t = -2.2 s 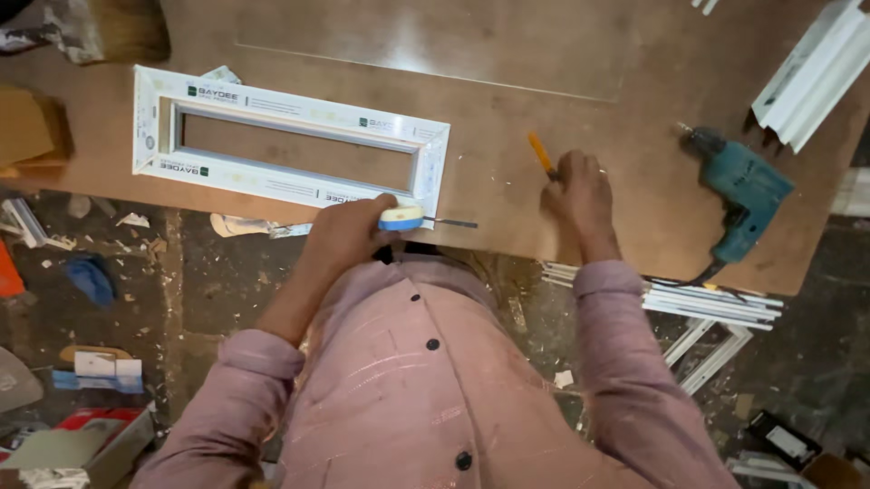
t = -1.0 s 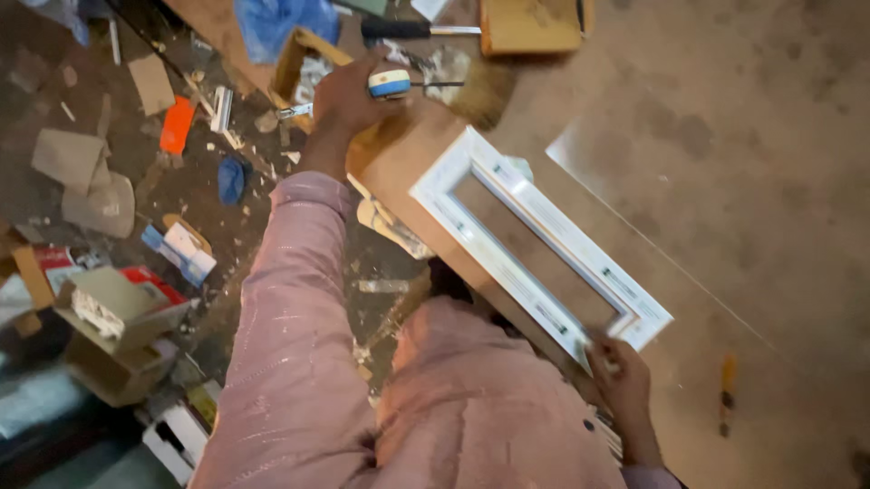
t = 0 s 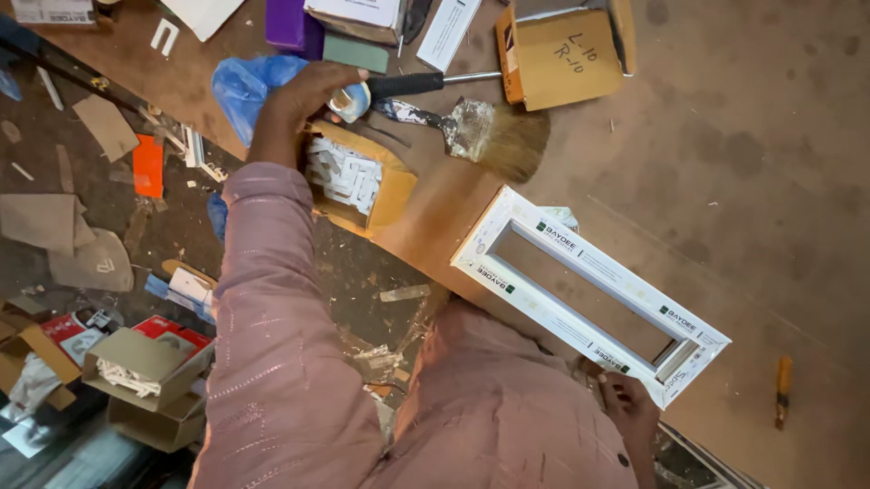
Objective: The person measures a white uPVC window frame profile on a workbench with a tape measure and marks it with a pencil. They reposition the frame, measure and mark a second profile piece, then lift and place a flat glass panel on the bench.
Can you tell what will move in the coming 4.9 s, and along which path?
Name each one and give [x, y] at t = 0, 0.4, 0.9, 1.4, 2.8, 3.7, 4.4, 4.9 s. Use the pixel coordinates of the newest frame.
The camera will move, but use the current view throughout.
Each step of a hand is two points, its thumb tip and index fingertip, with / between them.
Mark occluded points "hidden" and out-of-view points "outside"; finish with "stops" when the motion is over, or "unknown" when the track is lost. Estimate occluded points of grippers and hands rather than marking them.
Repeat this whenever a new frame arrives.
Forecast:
blue and white tape measure: [351, 101] [357, 92] [364, 80] [372, 68] hidden [608, 227] hidden hidden
white pencil: hidden hidden hidden hidden [825, 389] [859, 340] [807, 354] [839, 411]
clear rectangular glass pane: [748, 238] [748, 238] [748, 238] [748, 238] [748, 238] [754, 235] [740, 267] [757, 292]
orange-handled glass cutter: [782, 391] [782, 391] [782, 391] [782, 391] [782, 378] outside stops
left hand: [360, 87]/[355, 80] [342, 80]/[331, 73] [339, 71]/[337, 72] [364, 78]/[357, 77] [517, 336]/[520, 303] [622, 233]/[620, 201] [590, 257]/[581, 239] [597, 298]/[590, 278]
right hand: [603, 376]/[608, 374] [598, 379]/[603, 376] [596, 383]/[599, 377] [593, 369]/[596, 365] [775, 396]/[796, 389] [814, 334]/[849, 327] [767, 348]/[804, 341] [809, 393]/[830, 393]

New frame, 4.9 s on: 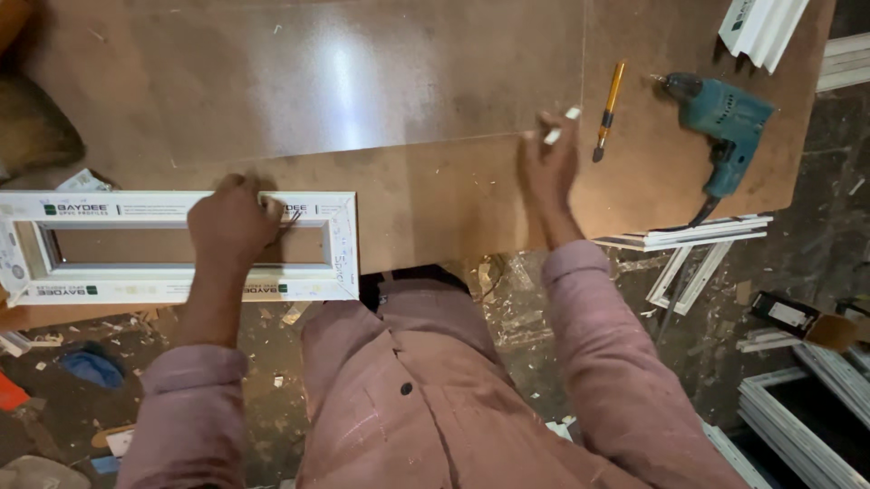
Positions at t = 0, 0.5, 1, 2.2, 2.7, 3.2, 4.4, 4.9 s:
blue and white tape measure: hidden [352, 231] [393, 201] [474, 4] [554, 26] [556, 31] [536, 17] [533, 6]
white pencil: [561, 126] [435, 174] [395, 176] outside hidden hidden [506, 35] [467, 46]
left hand: [275, 200]/[259, 186] [358, 199]/[345, 196] [373, 202]/[377, 190] [147, 31]/[130, 25] [146, 51]/[125, 28] [148, 51]/[128, 37] [506, 77]/[509, 29] [492, 41]/[510, 12]
right hand: [528, 132]/[546, 116] [421, 186]/[422, 183] [386, 210]/[391, 186] [479, 16]/outside unknown

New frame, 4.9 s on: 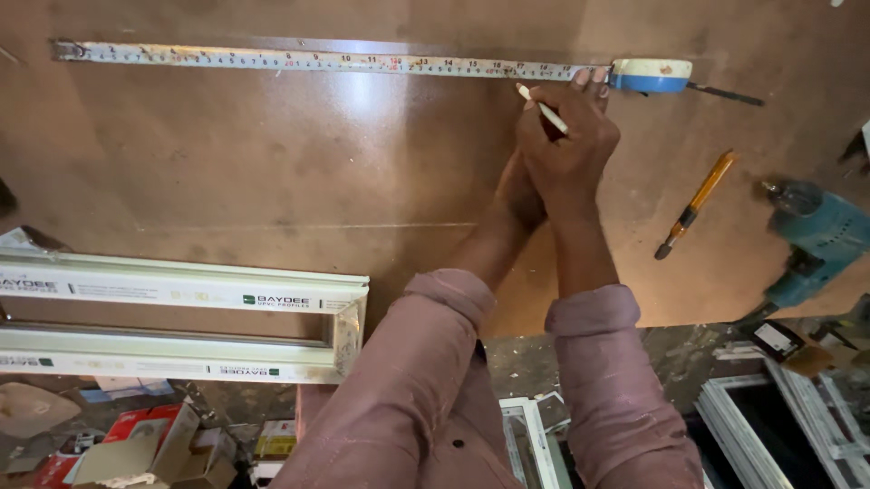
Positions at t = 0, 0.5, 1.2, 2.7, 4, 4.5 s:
left hand: [580, 113]/[612, 67] [563, 104]/[596, 62] [581, 133]/[604, 82] [582, 122]/[604, 65] [574, 120]/[605, 70] [588, 154]/[601, 94]

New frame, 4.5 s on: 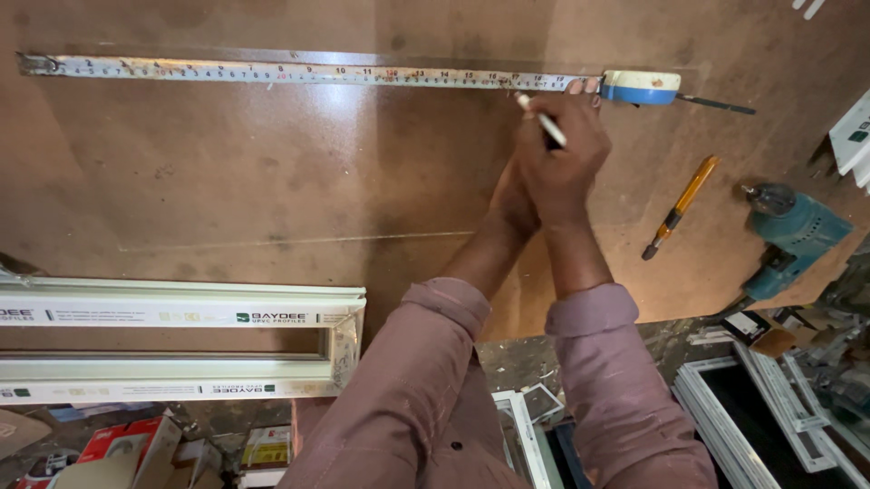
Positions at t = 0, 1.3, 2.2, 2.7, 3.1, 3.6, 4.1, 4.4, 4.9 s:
blue and white tape measure: [640, 87] [623, 126] [602, 205] [600, 198] [602, 202] [604, 196] [604, 203] stops
white pencil: [542, 121] [676, 117] [650, 176] [634, 213] [631, 219] [520, 240] [511, 234] stops
right hand: [535, 114]/[537, 106] [617, 125]/[637, 110] [599, 189]/[616, 173] [598, 206]/[616, 193] [592, 206]/[627, 206] [519, 246]/[515, 233] [504, 235]/[506, 223] stops

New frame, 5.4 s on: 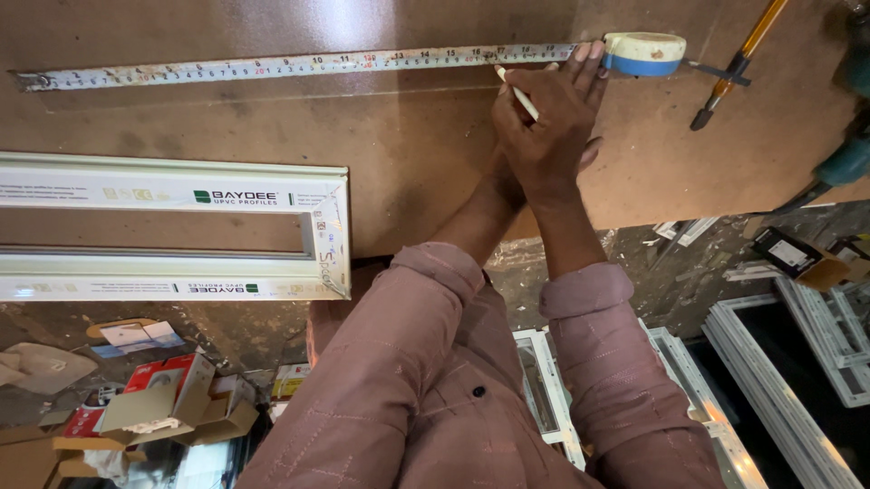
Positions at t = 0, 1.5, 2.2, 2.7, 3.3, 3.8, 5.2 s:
blue and white tape measure: [643, 54] [636, 51] [624, 77] [596, 202] [763, 118] [768, 133] [768, 133]
white uPVC window frame: [152, 228] [152, 228] [152, 228] [152, 228] [91, 240] [99, 197] outside
white pencil: [518, 94] [648, 53] [646, 49] [609, 185] [779, 119] [496, 114] [483, 180]
left hand: [608, 139]/[607, 58] [584, 127]/[596, 66] [360, 71]/[355, 60] [489, 196]/[490, 161] [285, 236]/[228, 228] [240, 209]/[236, 205] outside
right hand: [507, 92]/[512, 77] [633, 69]/[642, 43] [599, 73]/[635, 41] [580, 192]/[612, 170] [732, 111]/[779, 89] [468, 140]/[490, 98] [460, 188]/[480, 152]

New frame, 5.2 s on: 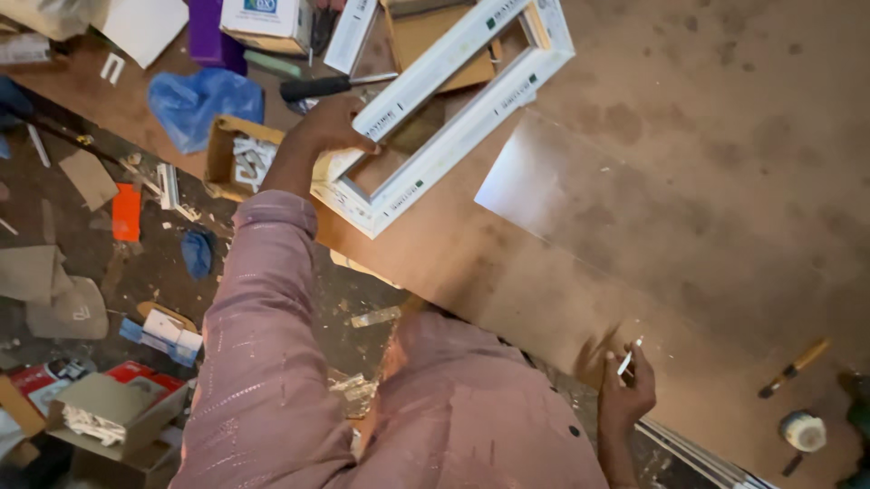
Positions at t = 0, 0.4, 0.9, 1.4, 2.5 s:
white pencil: [628, 357] [598, 375] [593, 381] hidden [713, 456]
long white uPVC profile strip: [351, 34] outside outside outside [652, 307]
left hand: [372, 152]/[364, 121] [358, 63]/[344, 43] [351, 38]/[315, 2] [406, 56]/[374, 29] [636, 261]/[658, 223]
right hand: [610, 355]/[633, 341] [584, 381]/[606, 370] [577, 381]/[602, 371] [602, 276]/[628, 258] [630, 432]/[673, 425]

